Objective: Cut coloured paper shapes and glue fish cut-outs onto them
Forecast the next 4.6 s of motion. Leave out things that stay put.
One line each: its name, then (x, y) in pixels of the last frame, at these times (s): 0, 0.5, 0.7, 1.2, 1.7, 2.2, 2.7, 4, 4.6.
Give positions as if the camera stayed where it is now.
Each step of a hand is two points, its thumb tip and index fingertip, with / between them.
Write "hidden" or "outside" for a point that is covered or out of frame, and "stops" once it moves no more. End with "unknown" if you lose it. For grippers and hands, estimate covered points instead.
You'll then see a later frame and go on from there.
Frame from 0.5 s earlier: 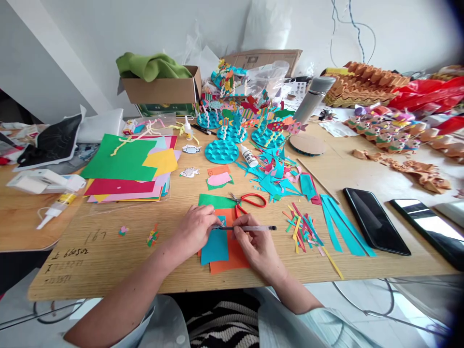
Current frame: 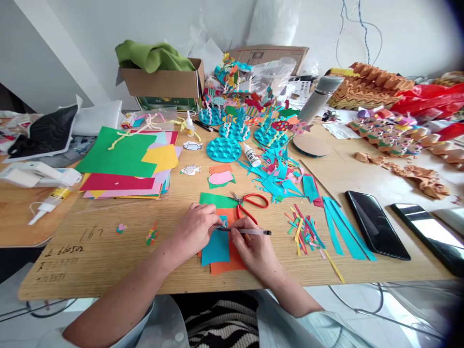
pen with black tip: (245, 231) (245, 231) (245, 231) (247, 229) (248, 228) (247, 230) (250, 233) (258, 232) (240, 237)
right hand: (233, 230)/(232, 236) (232, 229)/(232, 235) (233, 230)/(232, 235) (235, 227)/(234, 234) (236, 225)/(235, 232) (236, 228)/(234, 233) (239, 229)/(237, 234) (244, 226)/(240, 225) (236, 230)/(229, 230)

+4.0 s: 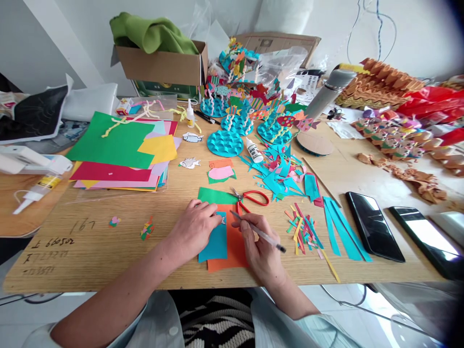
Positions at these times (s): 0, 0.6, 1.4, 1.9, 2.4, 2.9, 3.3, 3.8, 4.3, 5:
pen with black tip: (258, 231) (240, 235) (249, 241) (231, 236) (231, 238) (233, 232) (234, 233) (234, 237) (237, 234) (239, 231)
left hand: (216, 221)/(219, 226) (215, 220)/(220, 226) (209, 218)/(214, 226) stops
right hand: (244, 224)/(240, 223) (236, 228)/(228, 228) (236, 235)/(231, 237) (219, 231)/(219, 237) (219, 232)/(219, 237) (222, 229)/(221, 235) (223, 229)/(222, 236) (224, 231)/(224, 238) (229, 230)/(227, 237) (231, 227)/(231, 234)

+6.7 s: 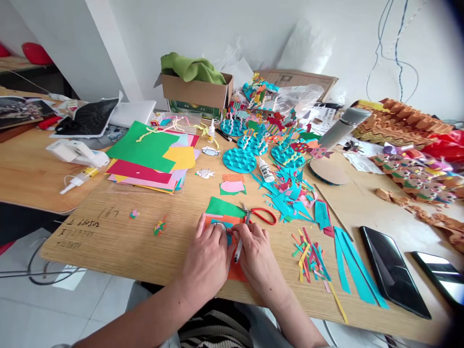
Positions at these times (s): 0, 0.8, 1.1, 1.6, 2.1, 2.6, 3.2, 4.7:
pen with black tip: (241, 242) (240, 199) (239, 199) (233, 204) (231, 205) (229, 206) (229, 208) (227, 211)
white paper fish template: (225, 229) (221, 228) (222, 227) (218, 225) stops
left hand: (231, 243)/(229, 235) (233, 250)/(226, 231) (234, 251)/(226, 231) (234, 252)/(227, 232) (233, 252)/(226, 234) (233, 252)/(227, 234) (233, 251)/(228, 236) (231, 255)/(229, 236)
right hand: (239, 235)/(231, 236) (226, 197)/(224, 205) (220, 202)/(225, 210) (218, 208)/(223, 215) (216, 210)/(221, 217) (214, 211)/(219, 218) (213, 213)/(218, 221) (212, 214)/(216, 221)

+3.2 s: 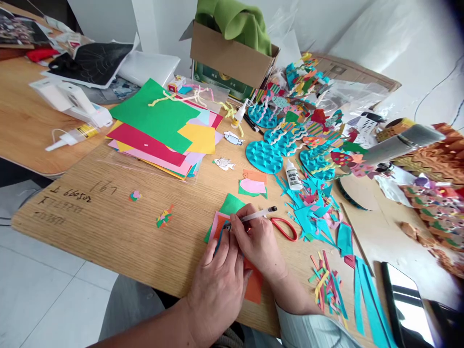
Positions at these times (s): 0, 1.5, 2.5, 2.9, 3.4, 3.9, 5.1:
pen with black tip: (254, 216) (251, 219) (252, 215) (249, 212) (248, 210) (244, 213) (248, 208)
left hand: (247, 265)/(241, 244) (243, 267)/(242, 243) (244, 264)/(241, 242) (247, 266)/(241, 247) (247, 266)/(240, 246) (245, 266)/(238, 249) (244, 267)/(236, 256)

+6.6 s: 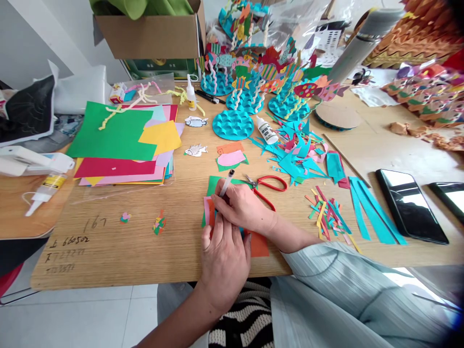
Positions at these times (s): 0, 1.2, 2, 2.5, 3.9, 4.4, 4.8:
pen with black tip: (226, 185) (223, 187) (227, 184) (227, 185) (235, 184) (311, 165) (286, 239)
white paper fish template: hidden hidden hidden hidden (220, 209) (229, 215) (237, 219)
left hand: (245, 233)/(237, 221) (244, 234)/(237, 229) (245, 234)/(237, 228) (245, 234)/(237, 230) (245, 234)/(236, 223) (243, 232)/(234, 213) (233, 226)/(237, 219)
right hand: (215, 198)/(219, 202) (216, 200)/(223, 205) (216, 196)/(224, 202) (215, 197)/(224, 203) (220, 193)/(227, 201) (278, 165)/(275, 170) (293, 239)/(269, 227)

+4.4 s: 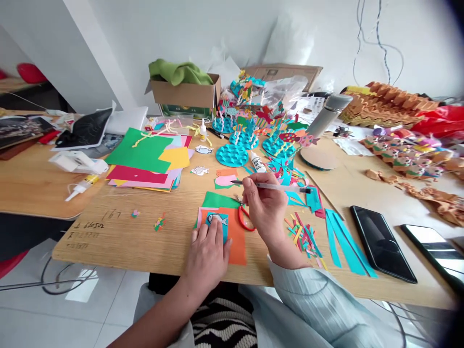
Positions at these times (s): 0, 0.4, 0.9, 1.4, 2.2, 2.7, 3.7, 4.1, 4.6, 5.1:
pen with black tip: (270, 186) (259, 248) (268, 240) (266, 244) stops
white paper fish template: (216, 220) (221, 223) (220, 225) (218, 224) (214, 220) (214, 221) (205, 168) (202, 151) stops
blue paper rectangle: (223, 229) (223, 229) (223, 229) (223, 229) (223, 229) (223, 229) (223, 229) (223, 229) (217, 229) (208, 214)
left hand: (227, 239)/(222, 222) (219, 232)/(223, 227) (214, 228)/(221, 225) (210, 226)/(213, 228) (211, 239)/(214, 241) (211, 240)/(214, 241) (212, 241)/(214, 242) (213, 241)/(216, 242) (213, 242)/(216, 241) (203, 228)/(200, 219)
right hand: (245, 181)/(246, 185) (262, 245)/(244, 231) (277, 243)/(262, 231) (234, 226)/(232, 226) (222, 223)/(226, 215) (223, 224)/(227, 222) (214, 176)/(215, 173) (226, 216)/(225, 210) (225, 217)/(225, 213) (222, 214)/(230, 214)

